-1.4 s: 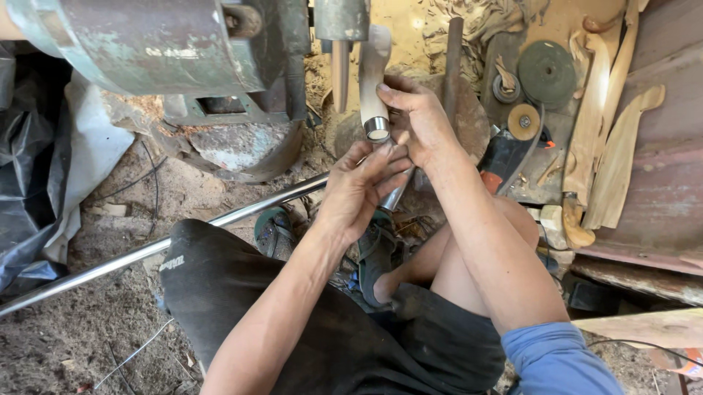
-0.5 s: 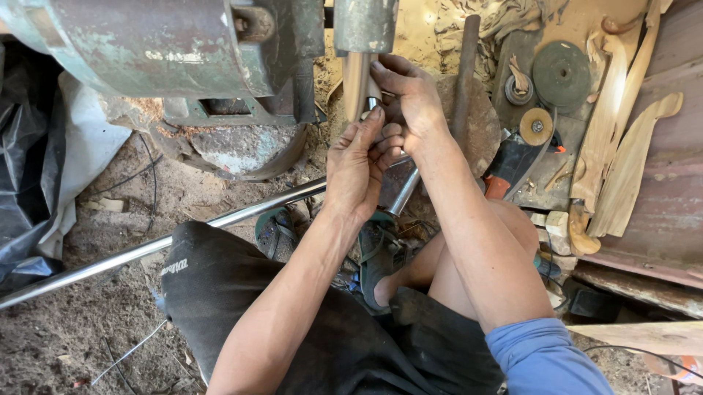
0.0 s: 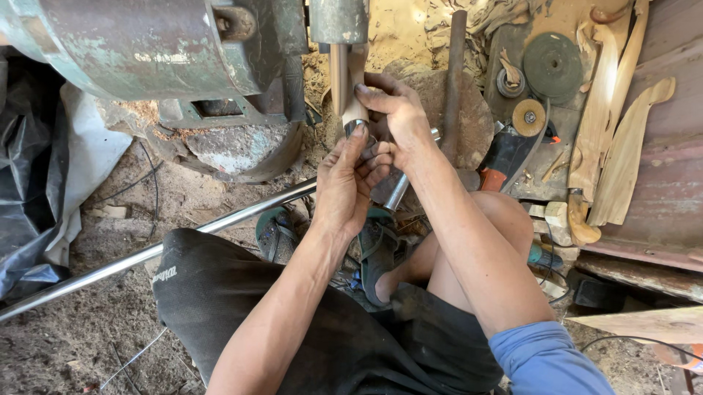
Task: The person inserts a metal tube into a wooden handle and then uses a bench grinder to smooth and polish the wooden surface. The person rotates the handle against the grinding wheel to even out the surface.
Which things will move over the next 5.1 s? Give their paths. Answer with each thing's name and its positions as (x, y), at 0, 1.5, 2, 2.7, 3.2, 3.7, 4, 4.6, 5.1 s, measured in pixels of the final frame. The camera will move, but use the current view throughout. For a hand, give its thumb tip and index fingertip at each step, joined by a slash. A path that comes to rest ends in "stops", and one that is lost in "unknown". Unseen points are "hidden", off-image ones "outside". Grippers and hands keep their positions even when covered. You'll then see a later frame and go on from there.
curved wooden handle with metal ferrule: (356, 93) (375, 88) (412, 126) (116, 105) (146, 87) (175, 68) (162, 108) (219, 227) (74, 309)
long chrome pipe: (154, 251) (154, 251) (154, 251) (154, 251) (154, 251) (154, 251) (154, 251) (78, 320) (10, 363)
left hand: (359, 130)/(370, 137) (374, 111)/(383, 113) (344, 153)/(355, 148) (130, 92)/(124, 90) (193, 4)/outside (200, 68)/(182, 61) (179, 126)/(177, 124) (217, 252)/(218, 230) (81, 332)/(86, 312)
right hand: (364, 91)/(362, 75) (379, 69)/(373, 51) (430, 130)/(390, 117) (307, 68)/(351, 75) (353, 67)/(389, 65) (378, 49)/(379, 42) (400, 52)/(394, 52) (368, 184)/(360, 173) (236, 254)/(237, 238)

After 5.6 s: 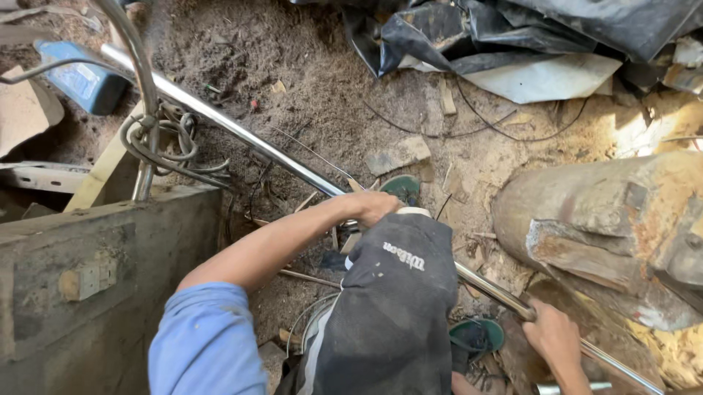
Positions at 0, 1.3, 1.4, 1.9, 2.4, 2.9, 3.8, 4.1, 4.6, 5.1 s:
curved wooden handle with metal ferrule: (409, 212) (620, 360) (582, 319) outside outside outside outside outside outside outside
long chrome pipe: (336, 193) (650, 243) stops
left hand: (405, 232)/(401, 221) (630, 330)/(635, 349) (608, 325)/(609, 332) (693, 386)/(684, 390) outside outside outside outside outside outside
right hand: (532, 322)/(529, 301) outside outside outside outside outside outside outside outside outside

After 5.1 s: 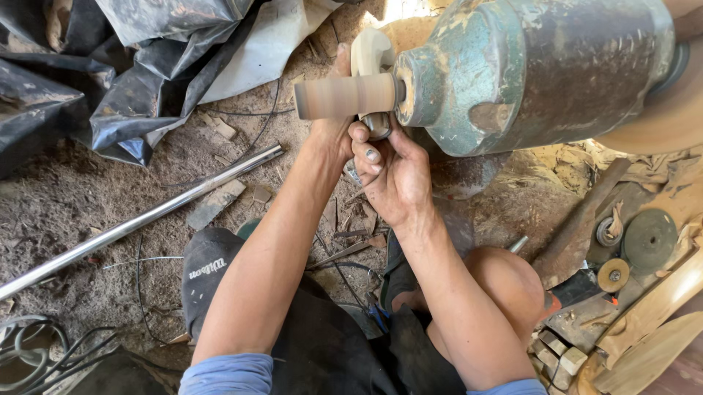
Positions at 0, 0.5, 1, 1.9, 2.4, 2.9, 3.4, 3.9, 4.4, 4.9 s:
curved wooden handle with metal ferrule: (372, 75) (378, 90) (377, 92) (377, 120) (371, 80) (376, 102) (378, 82) (383, 123) (378, 137) (373, 86)
left hand: (341, 48)/(382, 69) (344, 57)/(384, 70) (346, 55)/(382, 75) (357, 92)/(382, 101) (342, 51)/(380, 66) (351, 76)/(382, 87) (348, 49)/(389, 61) (348, 77)/(387, 93) (350, 103)/(389, 119) (347, 53)/(387, 68)
right hand: (395, 121)/(375, 114) (402, 136)/(382, 126) (398, 138)/(378, 124) (405, 164)/(378, 149) (396, 129)/(378, 117) (400, 149)/(379, 136) (409, 127)/(384, 118) (411, 159)/(387, 146) (414, 178)/(383, 175) (406, 134)/(383, 128)

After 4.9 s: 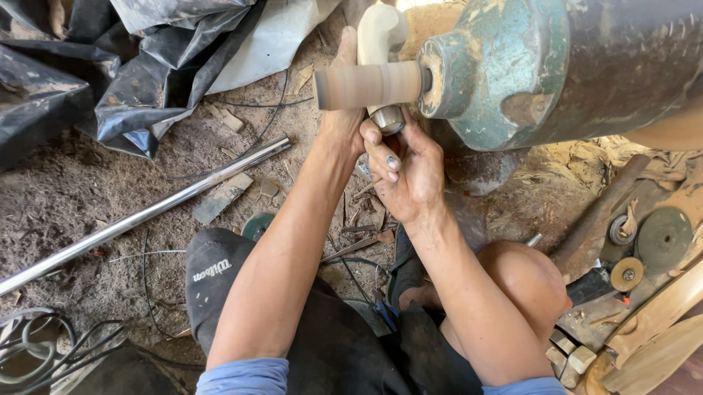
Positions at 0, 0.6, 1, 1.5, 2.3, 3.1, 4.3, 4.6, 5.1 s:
curved wooden handle with metal ferrule: (376, 64) (378, 70) (374, 61) (372, 83) (375, 69) (382, 123) (392, 118) (401, 114) (396, 64)
left hand: (348, 28)/(390, 44) (344, 39)/(397, 56) (339, 26)/(388, 47) (334, 72)/(372, 76) (352, 71)/(374, 75) (355, 100)/(388, 105) (367, 97)/(398, 100) (379, 94)/(400, 85) (364, 51)/(385, 49)
right hand: (411, 115)/(386, 108) (409, 119)/(388, 117) (401, 111)/(381, 112) (395, 114)/(382, 116) (395, 106)/(381, 101) (413, 169)/(382, 160) (421, 163)/(390, 155) (429, 160)/(398, 151) (415, 109)/(404, 109)

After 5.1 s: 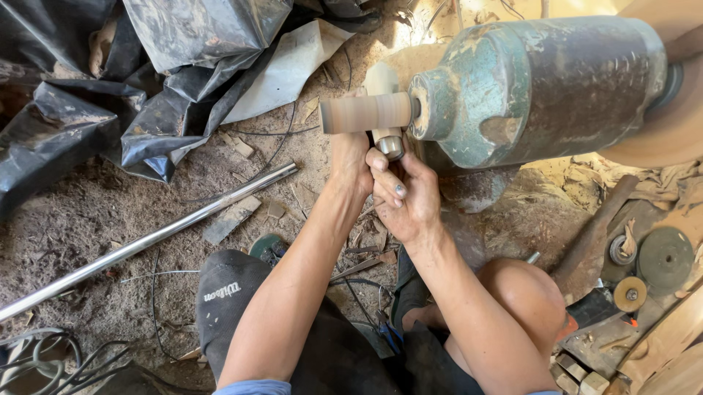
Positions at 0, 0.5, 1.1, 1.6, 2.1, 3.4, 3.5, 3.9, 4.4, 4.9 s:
curved wooden handle with metal ferrule: (383, 110) (384, 99) (384, 103) (390, 153) (387, 149) (381, 140) (383, 145) (389, 141) (375, 117) (375, 112)
left hand: (355, 100)/(374, 97) (359, 95)/(369, 89) (358, 91)/(370, 92) (370, 137)/(385, 131) (369, 140)/(381, 131) (362, 125)/(383, 125) (367, 135)/(384, 132) (362, 129)/(387, 130) (351, 106)/(372, 114) (350, 100)/(367, 103)
right hand: (402, 147)/(392, 148) (404, 144)/(390, 139) (406, 143)/(393, 139) (413, 192)/(389, 184) (409, 187)/(391, 166) (404, 170)/(388, 153) (409, 179)/(390, 164) (413, 180)/(385, 164) (398, 156)/(386, 153) (403, 147)/(382, 143)

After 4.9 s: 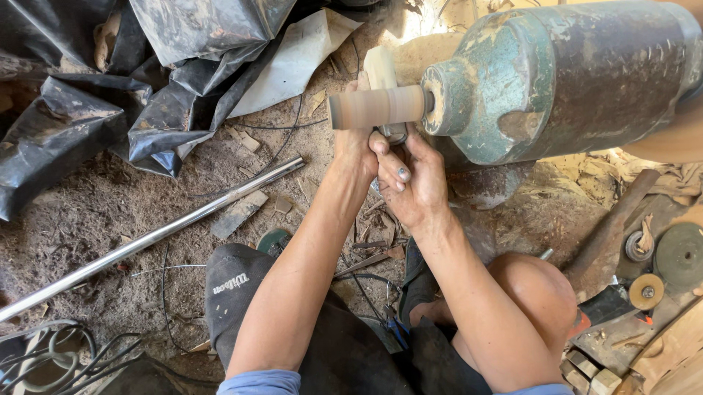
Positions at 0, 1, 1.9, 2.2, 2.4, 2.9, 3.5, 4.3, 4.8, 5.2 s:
curved wooden handle with metal ferrule: (383, 88) (387, 79) (397, 138) (392, 122) (391, 94) (392, 124) (401, 144) (384, 78) (393, 139) (399, 130)
left hand: (357, 75)/(376, 79) (359, 78)/(384, 85) (381, 122)/(394, 109) (373, 115)/(390, 119) (366, 87)/(385, 89) (370, 109)/(391, 114) (382, 136)/(391, 112) (356, 65)/(380, 63) (375, 127)/(389, 111) (377, 113)/(384, 104)
right hand: (413, 125)/(390, 121) (414, 120)/(395, 117) (422, 186)/(397, 179) (413, 160)/(391, 148) (415, 138)/(398, 135) (414, 166)/(392, 158) (428, 194)/(395, 196) (413, 120)/(395, 129) (426, 179)/(393, 183) (423, 166)/(397, 157)

